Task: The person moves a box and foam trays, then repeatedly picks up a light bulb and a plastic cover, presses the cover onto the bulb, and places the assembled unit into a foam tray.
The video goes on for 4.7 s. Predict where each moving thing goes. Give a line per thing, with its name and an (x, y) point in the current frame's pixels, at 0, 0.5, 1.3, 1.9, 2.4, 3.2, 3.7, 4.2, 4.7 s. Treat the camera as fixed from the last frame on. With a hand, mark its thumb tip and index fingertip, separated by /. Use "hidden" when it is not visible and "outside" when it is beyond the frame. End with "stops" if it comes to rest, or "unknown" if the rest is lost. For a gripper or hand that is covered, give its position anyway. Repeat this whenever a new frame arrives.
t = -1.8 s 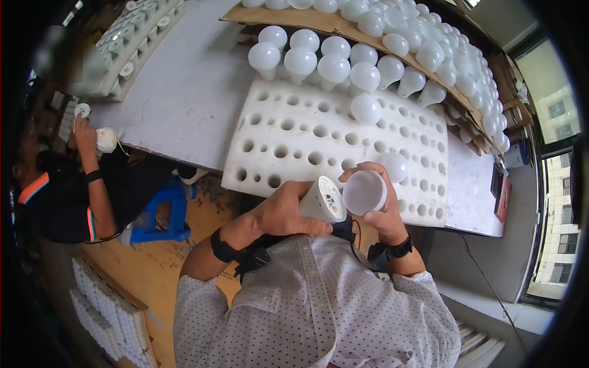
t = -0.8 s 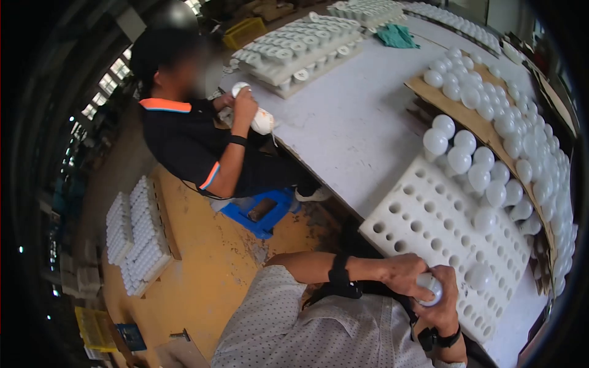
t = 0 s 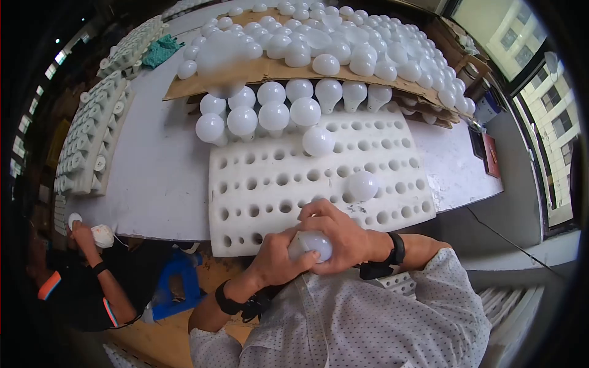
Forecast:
white LED bulb body: (297, 246) (404, 109) hidden hidden hidden (391, 106) stops
white plastic dome cover: (317, 247) (421, 107) (400, 95) stops
white LED bulb body: (75, 221) (75, 221) (75, 221) (75, 221) (141, 154) (195, 236) (317, 230) (311, 234) (303, 246)
white plastic dome cover: hidden hidden hidden (409, 65) (398, 163) (391, 169) (358, 209) (348, 218) (330, 241)
left hand: (317, 256)/(308, 241) (283, 237)/(283, 224) (277, 230)/(279, 224) (167, 184)/(160, 177) (146, 159)/(139, 163) (210, 253)/(214, 227) (324, 255)/(325, 226) (318, 259)/(318, 234) (317, 264)/(305, 244)
right hand: (313, 261)/(304, 233) (409, 108)/(425, 101) (397, 105)/(409, 93) (409, 66)/(408, 61) (407, 168)/(403, 150) (394, 183)/(384, 145) (371, 228)/(343, 186) (357, 238)/(332, 198) (324, 268)/(305, 223)

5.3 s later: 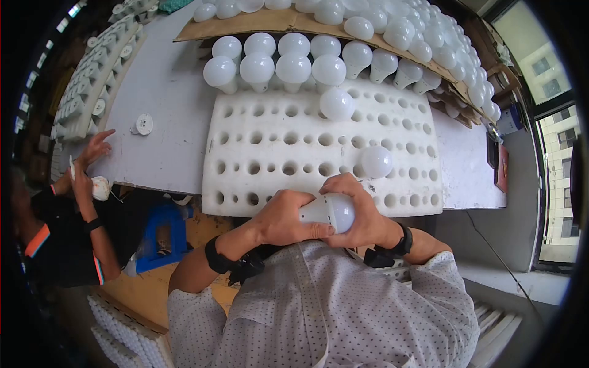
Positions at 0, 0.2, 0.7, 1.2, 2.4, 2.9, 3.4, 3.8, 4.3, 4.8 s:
white LED bulb body: (318, 213) (343, 199) (358, 83) hidden hidden (355, 92) stops
white plastic dome cover: (341, 213) (374, 189) (371, 72) (363, 76) stops
white LED bulb body: (143, 125) (143, 125) (143, 125) (143, 125) (149, 156) (321, 211) (307, 212) (302, 216) (304, 224) (332, 198)
white plastic dome cover: hidden hidden hidden hidden (409, 134) (369, 190) (354, 194) (336, 211) (338, 223) (366, 185)
left hand: (331, 233)/(317, 217) (323, 222)/(319, 207) (232, 183)/(234, 172) (147, 115)/(134, 113) (173, 181)/(177, 161) (324, 237)/(330, 198) (314, 235)/(316, 206) (311, 239)/(303, 213) (320, 242)/(307, 216) (310, 228)/(301, 197)
right hand: (326, 232)/(327, 197) (355, 212)/(375, 163) (364, 88)/(371, 53) (339, 122)/(332, 87) (419, 151)/(405, 108) (370, 221)/(360, 155) (356, 227)/(343, 166) (327, 245)/(316, 184) (318, 232)/(313, 206) (353, 210)/(362, 162)

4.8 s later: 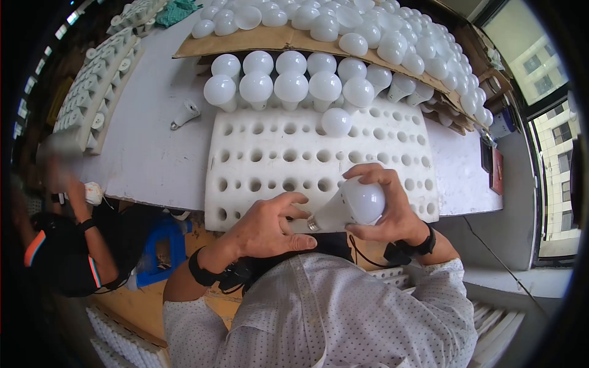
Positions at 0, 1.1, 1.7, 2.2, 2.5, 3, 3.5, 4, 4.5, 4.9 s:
white LED bulb body: (333, 214) hidden hidden (377, 110) stops
white plastic dome cover: (364, 200) (387, 98) stops
white LED bulb body: (186, 114) (169, 104) (196, 165) (314, 212) (309, 216) (307, 225) (307, 234) (372, 173) hidden hidden
white plastic dome cover: hidden (371, 175) (385, 165) (364, 200) (353, 205) (335, 223) (333, 236) (399, 169) (415, 101) (412, 103)
left hand: (312, 241)/(302, 212) (177, 112)/(162, 109) (207, 189)/(216, 169) (319, 243)/(322, 209) (315, 245)/(316, 213) (310, 248)/(303, 224) (318, 252)/(310, 225) (298, 225)/(294, 201) (203, 169)/(203, 162) (147, 118)/(135, 125)
right hand: (352, 223)/(359, 178) (370, 197)/(371, 159) (389, 193)/(378, 137) (366, 228)/(352, 172) (357, 234)/(341, 180) (327, 256)/(316, 196) (314, 247)/(309, 218) (384, 184)/(400, 147) (412, 105)/(422, 83) (342, 142)/(333, 110)

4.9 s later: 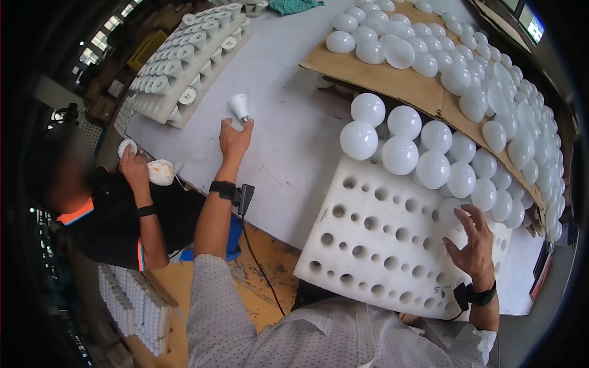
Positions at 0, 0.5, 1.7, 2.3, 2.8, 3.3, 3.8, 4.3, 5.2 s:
white LED bulb body: (239, 107) (234, 111) (405, 311) (395, 309) (387, 311) (398, 323) (523, 239) hidden hidden
white plastic dome cover: (452, 212) (453, 220) (439, 301) (421, 307) (405, 314) (409, 326) (535, 244) (525, 223) (525, 223)
white LED bulb body: (127, 148) (127, 148) (127, 148) (127, 148) (127, 148) (127, 148) (127, 148) (127, 148) (279, 141)
left hand: (252, 121)/(234, 122) (240, 121)/(232, 128) (398, 331)/(409, 301) (392, 330)/(398, 300) (385, 330)/(388, 303) (396, 339)/(393, 311) (369, 287)/(374, 267) (324, 240)/(325, 229) (286, 155)/(270, 136)
right hand: (451, 241)/(459, 212) (449, 238)/(462, 204) (428, 330)/(442, 278) (403, 330)/(421, 289) (392, 327)/(401, 298) (394, 334)/(408, 321) (523, 248)/(542, 236) (549, 203)/(558, 195) (539, 254)/(548, 226)

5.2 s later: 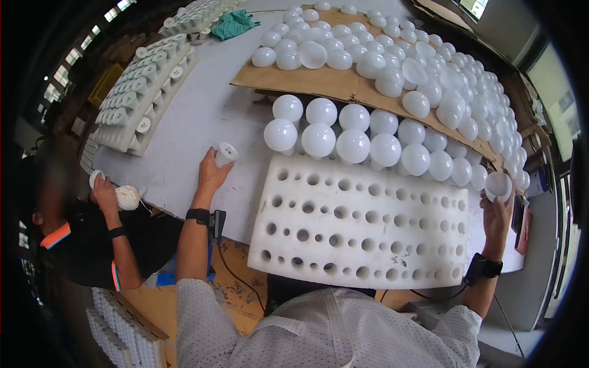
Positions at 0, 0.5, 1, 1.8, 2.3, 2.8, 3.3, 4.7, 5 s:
white LED bulb body: (225, 155) (317, 272) (342, 280) (334, 289) (336, 291) (338, 287) (340, 293) hidden hidden
white plastic dome cover: (498, 186) (399, 259) (380, 272) (354, 292) (358, 292) (357, 287) (357, 297) (278, 176) (265, 195)
left hand: (229, 164)/(215, 149) (315, 297)/(323, 264) (345, 303)/(351, 278) (339, 305)/(340, 278) (342, 308)/(341, 277) (351, 305)/(342, 281) (352, 303)/(340, 291) (267, 243)/(259, 227) (255, 237)/(254, 224)
right hand: (498, 197)/(502, 171) (396, 284)/(397, 231) (375, 302)/(373, 249) (338, 306)/(337, 272) (341, 304)/(344, 269) (342, 302)/(354, 263) (342, 304)/(339, 294) (278, 194)/(265, 157) (274, 213)/(249, 177)

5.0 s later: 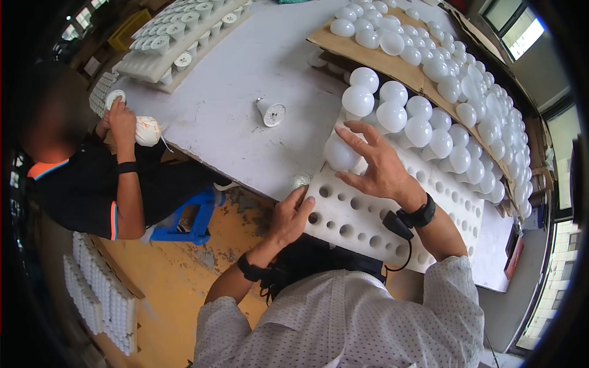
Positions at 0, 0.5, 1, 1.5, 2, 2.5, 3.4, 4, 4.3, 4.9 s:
white LED bulb body: (271, 112) (271, 112) (321, 63) (448, 248) (428, 246) (420, 244) (401, 255) (396, 236) (409, 178) hidden
white plastic dome cover: (466, 115) (466, 115) (467, 114) (480, 182) (443, 235) (436, 236) (406, 258) (405, 234) (422, 178) (373, 171)
white LED bulb body: (115, 99) (115, 99) (115, 99) (115, 99) (115, 99) (115, 99) (115, 99) (115, 99) (115, 99) (279, 111)
left hand: (308, 197)/(304, 184) (276, 103)/(279, 81) (275, 110)/(269, 99) (342, 227)/(343, 194) (416, 266)/(416, 245) (412, 264)/(412, 247) (398, 269)/(393, 247) (394, 253)/(383, 241) (346, 211)/(343, 194) (276, 119)/(278, 97)
right hand: (349, 171)/(343, 127) (468, 129)/(477, 111) (465, 116)/(475, 105) (500, 197)/(479, 162) (455, 260)/(441, 211) (440, 262)/(434, 215) (395, 267)/(403, 240) (396, 252)/(406, 222) (408, 195)/(424, 159) (456, 122)/(467, 103)

